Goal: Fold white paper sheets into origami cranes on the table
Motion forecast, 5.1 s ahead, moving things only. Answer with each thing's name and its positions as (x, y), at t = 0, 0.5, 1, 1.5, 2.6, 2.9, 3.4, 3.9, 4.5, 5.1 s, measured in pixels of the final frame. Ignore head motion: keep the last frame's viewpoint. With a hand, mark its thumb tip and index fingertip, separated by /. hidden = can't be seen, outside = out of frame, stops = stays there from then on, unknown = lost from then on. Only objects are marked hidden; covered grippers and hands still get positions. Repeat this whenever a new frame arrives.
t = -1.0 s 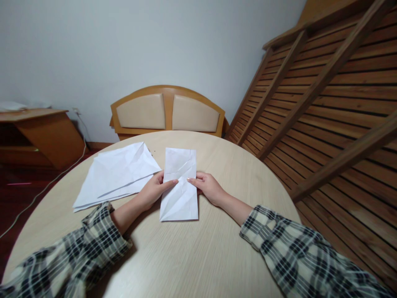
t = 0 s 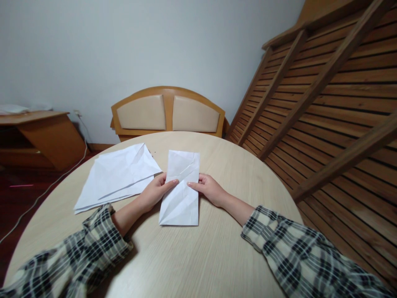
folded white paper sheet: (182, 187) (180, 194) (180, 196) (180, 199) (185, 198) (184, 187) (181, 183) (182, 186) stops
left hand: (180, 181)/(180, 180) (181, 184)/(181, 188) (184, 187)/(182, 190) (183, 188)/(180, 194) (184, 190)/(185, 191) (180, 183)/(181, 183) (179, 180)/(179, 181) (180, 182)/(180, 178) stops
right hand: (186, 185)/(184, 183) (185, 189)/(181, 183) (186, 186)/(183, 181) (188, 180)/(186, 180) (204, 164)/(195, 166) (192, 174)/(189, 175) (188, 181)/(187, 181) (188, 183)/(186, 183) stops

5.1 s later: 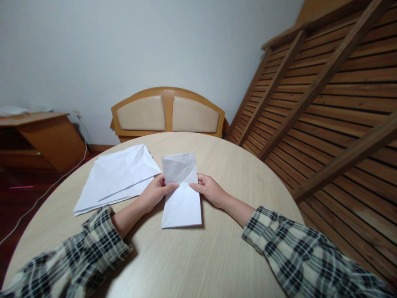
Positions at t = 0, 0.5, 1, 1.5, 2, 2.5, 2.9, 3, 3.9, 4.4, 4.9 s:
folded white paper sheet: (182, 189) (182, 188) (182, 189) (182, 189) (183, 187) (183, 184) (183, 182) (184, 180) (183, 177) (177, 175) (172, 167)
left hand: (180, 186)/(180, 179) (180, 186)/(180, 179) (180, 185)/(179, 180) (180, 186)/(179, 179) (179, 183)/(180, 178) (178, 180)/(178, 177) (177, 179)/(177, 179) (177, 180)/(177, 179) (174, 174)/(174, 177) (174, 176)/(174, 177) (169, 172)/(166, 173)
right hand: (187, 186)/(186, 183) (187, 185)/(186, 183) (188, 185)/(185, 183) (188, 185)/(186, 183) (189, 183)/(186, 183) (190, 180)/(189, 180) (191, 178)/(188, 179) (192, 176)/(188, 178) (191, 178)/(190, 179) (194, 177)/(193, 166) (193, 185)/(192, 161)

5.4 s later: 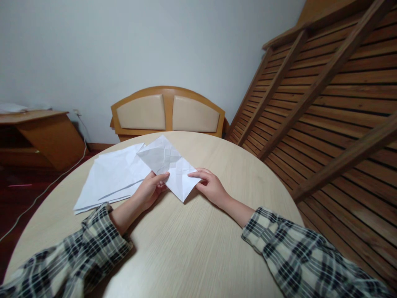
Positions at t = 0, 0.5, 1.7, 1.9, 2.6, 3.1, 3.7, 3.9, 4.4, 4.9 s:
left hand: (171, 174)/(166, 173) (174, 178)/(173, 174) (174, 175)/(178, 182) (173, 173)/(176, 181) (170, 174)/(172, 176) (171, 176)/(170, 178) (174, 179)/(175, 181) stops
right hand: (197, 184)/(187, 177) (201, 173)/(197, 161) (194, 172)/(193, 173) (194, 172)/(194, 176) (189, 181)/(187, 176) (196, 186)/(185, 176) (199, 182)/(189, 171) (199, 179)/(191, 173) (196, 172)/(196, 178) (196, 174)/(200, 172)

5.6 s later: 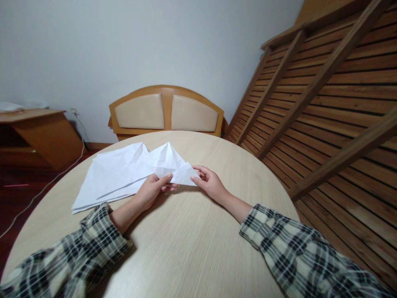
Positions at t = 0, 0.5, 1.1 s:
folded white paper sheet: (171, 166) (176, 169) (179, 168)
right hand: (190, 178)/(189, 169) (189, 180)/(191, 177) (192, 172)/(194, 175)

